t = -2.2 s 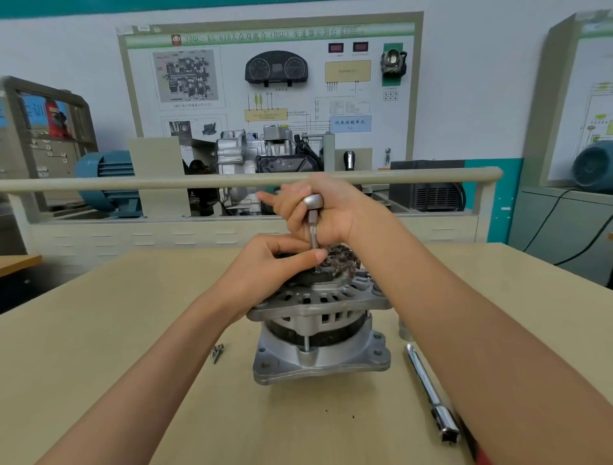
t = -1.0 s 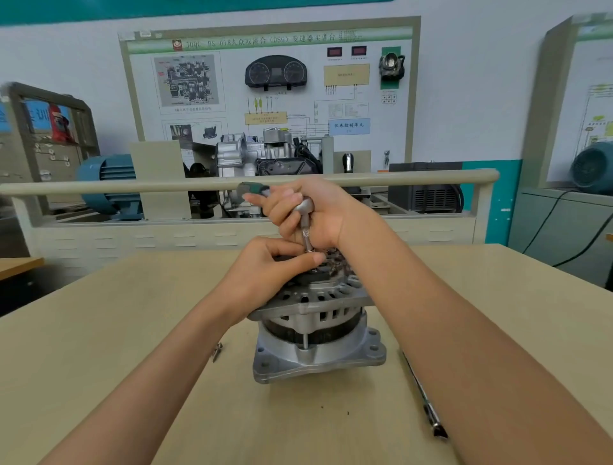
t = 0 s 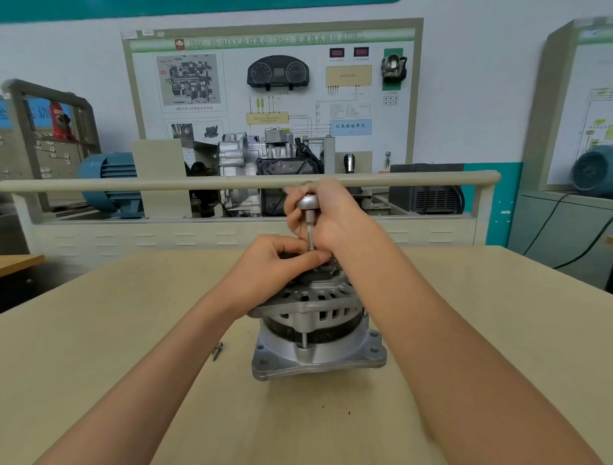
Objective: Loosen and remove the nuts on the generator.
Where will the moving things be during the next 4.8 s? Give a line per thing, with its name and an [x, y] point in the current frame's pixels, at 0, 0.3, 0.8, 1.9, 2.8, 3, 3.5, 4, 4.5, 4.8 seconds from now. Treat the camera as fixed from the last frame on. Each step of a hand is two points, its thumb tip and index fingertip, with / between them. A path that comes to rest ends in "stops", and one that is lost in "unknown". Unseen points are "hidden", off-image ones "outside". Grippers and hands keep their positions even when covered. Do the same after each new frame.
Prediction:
ratchet wrench with green-grey handle and socket: [308, 204] [309, 204] [307, 201] [310, 203] [300, 203] [373, 196] [313, 204] [298, 200] [307, 202] [374, 194]
left hand: [328, 251]/[325, 266] [322, 252]/[334, 262] [323, 253]/[329, 263] [327, 252]/[332, 254] [324, 256]/[332, 257] [320, 255]/[332, 264] [326, 255]/[335, 253] [326, 255]/[333, 258] [328, 249]/[332, 262] [316, 257]/[331, 269]
right hand: [300, 197]/[291, 184] [306, 195]/[292, 185] [286, 195]/[267, 192] [313, 188]/[304, 183] [265, 195]/[248, 199] [335, 193]/[330, 181] [283, 189]/[271, 183] [276, 195]/[255, 196] [282, 198]/[259, 197] [342, 190]/[336, 182]

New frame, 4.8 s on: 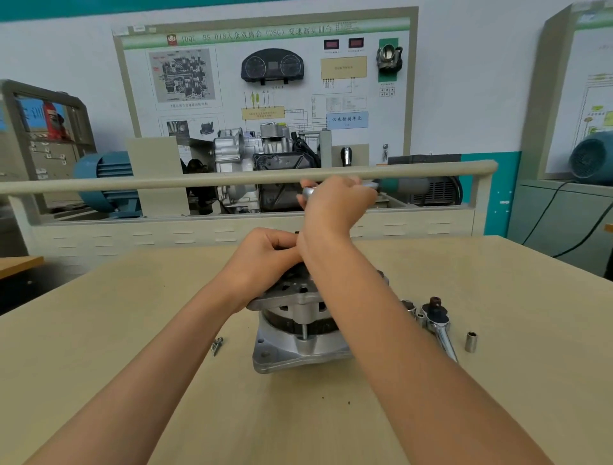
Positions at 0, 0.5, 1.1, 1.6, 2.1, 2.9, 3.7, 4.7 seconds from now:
ratchet wrench with green-grey handle and socket: [369, 186] [349, 178] [298, 195] [343, 187] [383, 198] [295, 190] [294, 189] [303, 191]
left hand: [312, 250]/[326, 261] [315, 250]/[328, 253] [321, 248]/[329, 250] [322, 243]/[329, 247] [321, 244]/[331, 248] [317, 247]/[325, 246] [317, 241]/[329, 240] [316, 242]/[331, 248]
right hand: [337, 183]/[330, 174] [323, 182]/[317, 169] [291, 188]/[273, 180] [330, 175]/[325, 215] [315, 186]/[314, 181] [293, 164]/[290, 203] [319, 159]/[329, 192] [297, 176]/[289, 204]

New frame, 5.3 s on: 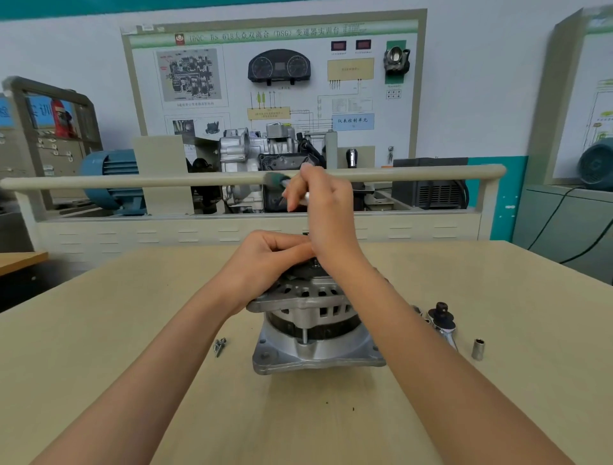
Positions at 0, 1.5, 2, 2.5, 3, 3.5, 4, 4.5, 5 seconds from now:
ratchet wrench with green-grey handle and socket: [293, 187] [312, 194] [308, 191] [305, 189] [303, 193] [301, 197] [367, 186] [287, 184] [278, 188]
left hand: [318, 247]/[331, 253] [325, 244]/[339, 242] [310, 255]/[324, 261] [324, 244]/[336, 239] [304, 251]/[315, 255] [323, 243]/[332, 255] [297, 245]/[299, 250] [314, 252]/[330, 257] [323, 244]/[335, 241]
right hand: [300, 169]/[288, 206] [327, 153]/[321, 200] [297, 168]/[288, 209] [315, 161]/[319, 199] [289, 173]/[284, 208] [316, 145]/[306, 204] [280, 193]/[287, 204] [308, 162]/[292, 202] [337, 159]/[344, 190]

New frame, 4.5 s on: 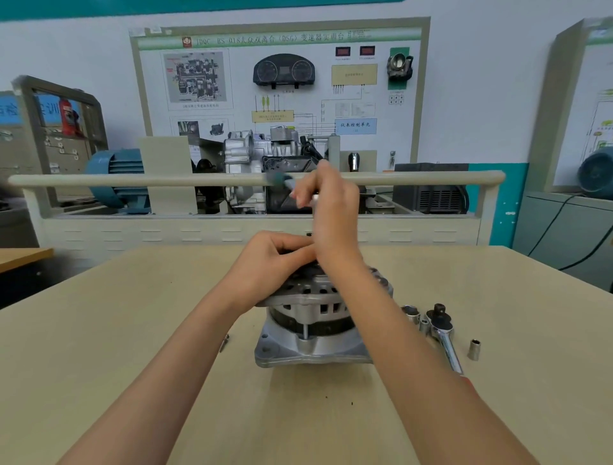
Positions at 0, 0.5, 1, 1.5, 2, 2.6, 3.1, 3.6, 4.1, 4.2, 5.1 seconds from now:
ratchet wrench with green-grey handle and socket: [293, 185] [283, 189] [322, 189] [361, 188] [325, 195] [316, 210] [381, 202] [270, 199] [341, 180] [314, 200] [364, 186]
left hand: [316, 251]/[332, 256] [325, 244]/[337, 241] [320, 250]/[338, 259] [294, 252]/[305, 260] [299, 254]/[313, 264] [325, 242]/[339, 249] [300, 255]/[311, 271] [316, 244]/[330, 249] [310, 254]/[325, 266] [322, 247]/[338, 249] [292, 252]/[300, 260]
right hand: [313, 165]/[297, 202] [340, 163]/[347, 192] [309, 163]/[294, 207] [292, 187]/[293, 203] [297, 200]/[298, 207] [307, 162]/[307, 202] [298, 197]/[306, 200] [292, 163]/[305, 204] [298, 165]/[296, 204] [318, 158]/[319, 194] [291, 194]/[291, 205]

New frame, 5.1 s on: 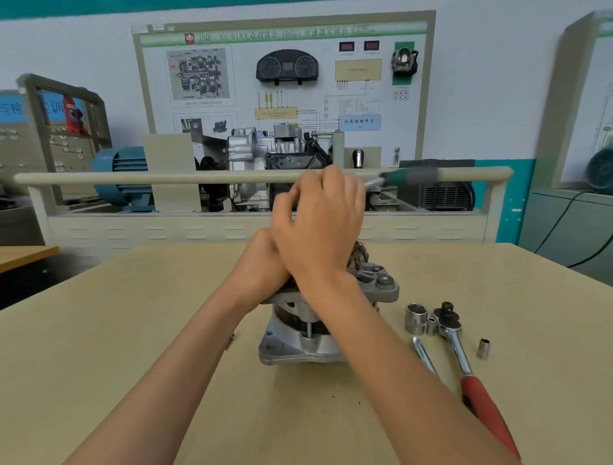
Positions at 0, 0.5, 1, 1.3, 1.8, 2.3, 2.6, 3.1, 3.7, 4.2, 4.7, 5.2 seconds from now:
ratchet wrench with green-grey handle and socket: [372, 182] [364, 180] [360, 178] [318, 195] [325, 202] [348, 188] [363, 179] [359, 177] [376, 185] [387, 191] [388, 191] [354, 176]
left hand: [297, 249]/[306, 257] [302, 252]/[315, 260] [307, 252]/[319, 260] [329, 244]/[343, 242] [331, 246]/[344, 245] [328, 249]/[340, 256] [302, 255]/[311, 268] [306, 251]/[317, 265] [306, 254]/[320, 270] [301, 250]/[314, 259] [307, 254]/[319, 262] [312, 254]/[326, 263]
right hand: [297, 190]/[297, 202] [297, 189]/[295, 204] [299, 190]/[300, 206] [325, 154]/[326, 191] [326, 154]/[327, 192] [312, 155]/[317, 196] [298, 178]/[295, 206] [305, 175]/[295, 203] [303, 174]/[298, 202] [301, 187]/[306, 199] [306, 190]/[309, 200] [310, 180]/[300, 202]

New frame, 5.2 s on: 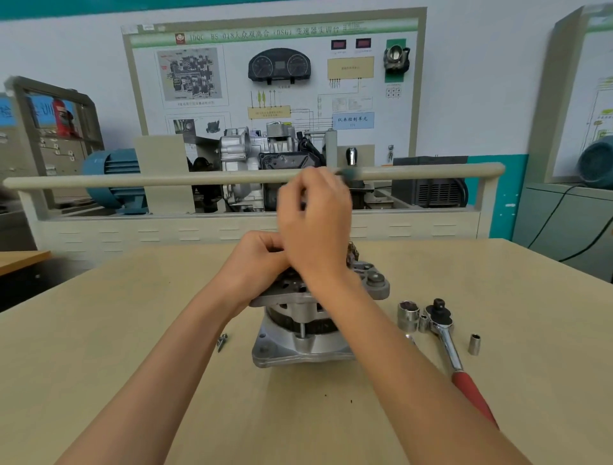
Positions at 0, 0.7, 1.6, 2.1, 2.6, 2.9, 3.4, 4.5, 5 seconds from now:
ratchet wrench with green-grey handle and socket: [341, 176] [368, 189] [307, 187] [273, 186] [363, 188] [289, 196] [310, 203] [375, 194] hidden
left hand: [302, 254]/[315, 263] [300, 252]/[315, 262] [310, 250]/[327, 252] [309, 253]/[323, 266] [317, 247]/[331, 261] [315, 244]/[331, 247] [319, 245]/[333, 247] [294, 249]/[306, 250] [307, 250]/[322, 257]
right hand: [297, 181]/[288, 203] [294, 175]/[290, 204] [307, 166]/[292, 196] [299, 162]/[285, 200] [309, 164]/[304, 200] [301, 161]/[298, 193] [308, 154]/[306, 194] [286, 199]/[297, 204] [311, 168]/[292, 204]

